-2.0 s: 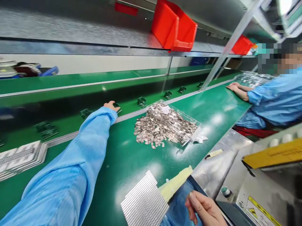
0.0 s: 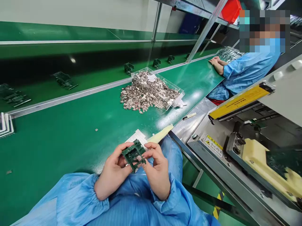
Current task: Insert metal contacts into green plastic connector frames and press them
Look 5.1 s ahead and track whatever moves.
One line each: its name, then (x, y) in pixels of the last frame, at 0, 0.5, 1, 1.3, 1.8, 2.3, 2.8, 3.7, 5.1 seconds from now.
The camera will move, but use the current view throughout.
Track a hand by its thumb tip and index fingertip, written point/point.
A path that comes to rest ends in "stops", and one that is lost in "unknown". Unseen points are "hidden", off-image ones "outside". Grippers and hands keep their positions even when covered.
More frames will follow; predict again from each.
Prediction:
green plastic connector frame: (134, 154) (137, 159) (135, 161) (135, 164) (61, 161) (52, 154) (48, 153) (118, 157) outside
green plastic connector frame: (283, 166) (283, 166) (283, 166) (283, 166) (283, 166) (283, 166) (283, 166) (283, 166) outside
left hand: (139, 163)/(133, 146) (135, 163)/(137, 150) (135, 163)/(135, 152) (136, 167)/(135, 153) (80, 163)/(69, 152) (70, 156)/(64, 148) (65, 154)/(60, 145) (119, 161)/(117, 145) outside
right hand: (140, 156)/(141, 159) (140, 157)/(141, 162) (138, 160)/(144, 160) (137, 163)/(146, 165) (105, 141)/(102, 138) (94, 131)/(92, 129) (98, 133)/(93, 136) (121, 154)/(122, 157) outside

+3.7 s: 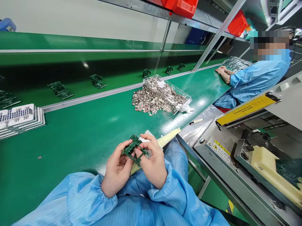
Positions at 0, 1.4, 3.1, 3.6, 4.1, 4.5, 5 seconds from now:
green plastic connector frame: (136, 149) outside hidden hidden hidden hidden hidden
green plastic connector frame: (98, 81) (98, 81) (98, 81) (98, 81) (113, 96) (129, 110) (115, 133)
green plastic connector frame: (288, 173) outside (195, 88) (135, 72) stops
left hand: (134, 156)/(132, 142) outside (189, 99)/(189, 85) (139, 73)/(131, 68) (123, 76)/(121, 75) (136, 105)/(131, 105) (120, 141)/(102, 120)
right hand: (137, 149)/(137, 151) outside unknown

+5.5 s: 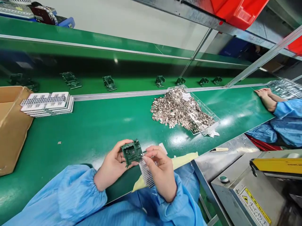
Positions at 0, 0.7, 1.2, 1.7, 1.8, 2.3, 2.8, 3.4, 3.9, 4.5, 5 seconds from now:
green plastic connector frame: (132, 153) (132, 161) (130, 163) (122, 168) (64, 168) outside outside (38, 170) (100, 169) (116, 176) outside
small metal contact: (59, 143) (59, 143) (59, 143) (59, 143) (59, 143) (60, 142) (65, 149) (72, 159) hidden hidden hidden
left hand: (137, 161)/(131, 143) (131, 160)/(133, 150) (130, 162)/(130, 153) (119, 169)/(118, 156) (65, 173)/(54, 158) outside outside (33, 179)/(21, 169) (95, 178)/(91, 163) (115, 181)/(114, 169) outside
right hand: (145, 157)/(145, 158) (137, 158)/(139, 160) (134, 162)/(138, 163) (126, 167)/(130, 166) (98, 159)/(98, 156) (60, 143)/(64, 142) (72, 144)/(70, 143) (71, 158)/(70, 161) (102, 176)/(99, 176) (120, 178)/(127, 177) outside

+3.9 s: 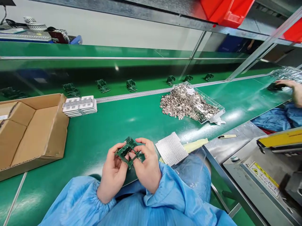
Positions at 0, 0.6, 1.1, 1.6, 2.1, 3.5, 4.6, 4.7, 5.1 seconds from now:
green plastic connector frame: hidden hidden outside outside (278, 194) (164, 76) (166, 82) stops
green plastic connector frame: (130, 151) (143, 155) (244, 216) hidden outside hidden hidden hidden hidden
green plastic connector frame: (131, 85) (131, 85) (131, 85) (131, 85) (131, 85) (131, 85) (144, 83) (145, 82) (172, 125)
left hand: (128, 156)/(124, 145) (144, 157)/(143, 146) (226, 211)/(235, 190) outside (249, 183)/(254, 170) (167, 80)/(160, 74) (148, 89)/(141, 81) (151, 91)/(145, 84) (177, 134)/(168, 122)
right hand: (133, 154)/(132, 153) (149, 152)/(153, 152) outside/(267, 208) unknown

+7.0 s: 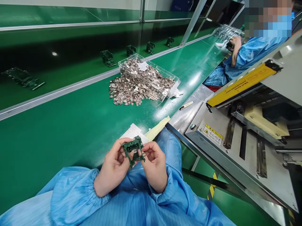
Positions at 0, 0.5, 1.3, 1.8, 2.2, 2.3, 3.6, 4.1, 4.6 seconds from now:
green plastic connector frame: (134, 151) (137, 155) (136, 157) (142, 160) (142, 131) (147, 130) (153, 136) stops
silver gridded sheet: (134, 134) (134, 134) (134, 134) (134, 134) (137, 155) (139, 156) (144, 163) (144, 163) (142, 161)
left hand: (137, 153)/(133, 143) (140, 159)/(136, 148) (140, 161)/(137, 148) (142, 164)/(138, 152) (143, 132)/(136, 124) (147, 132)/(140, 124) (151, 138)/(148, 128) (151, 138)/(148, 128) (148, 138)/(148, 128)
right hand: (138, 151)/(143, 152) (140, 156)/(146, 158) (139, 160)/(146, 159) (144, 161)/(150, 160) (151, 150)/(149, 150) (153, 152)/(150, 154) (152, 148)/(149, 151) (152, 149)/(148, 154) (152, 149)/(148, 155)

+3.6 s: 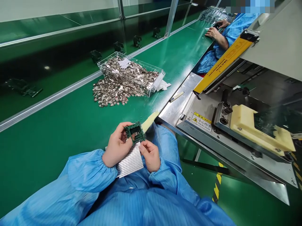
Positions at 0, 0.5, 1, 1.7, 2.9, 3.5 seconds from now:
green plastic connector frame: (135, 132) (135, 133) (135, 132) (132, 131) (136, 128) (182, 136)
silver gridded sheet: (130, 161) (130, 161) (128, 159) (124, 161) (122, 160) (132, 156)
left hand: (136, 135)/(133, 125) (136, 135)/(133, 125) (134, 135)/(133, 125) (134, 132)/(129, 124) (133, 130)/(133, 122) (133, 167)/(137, 140)
right hand: (139, 145)/(139, 149) (139, 146)/(138, 152) (140, 146)/(138, 153) (149, 140)/(146, 140) (134, 140)/(141, 114) (182, 147)/(194, 126)

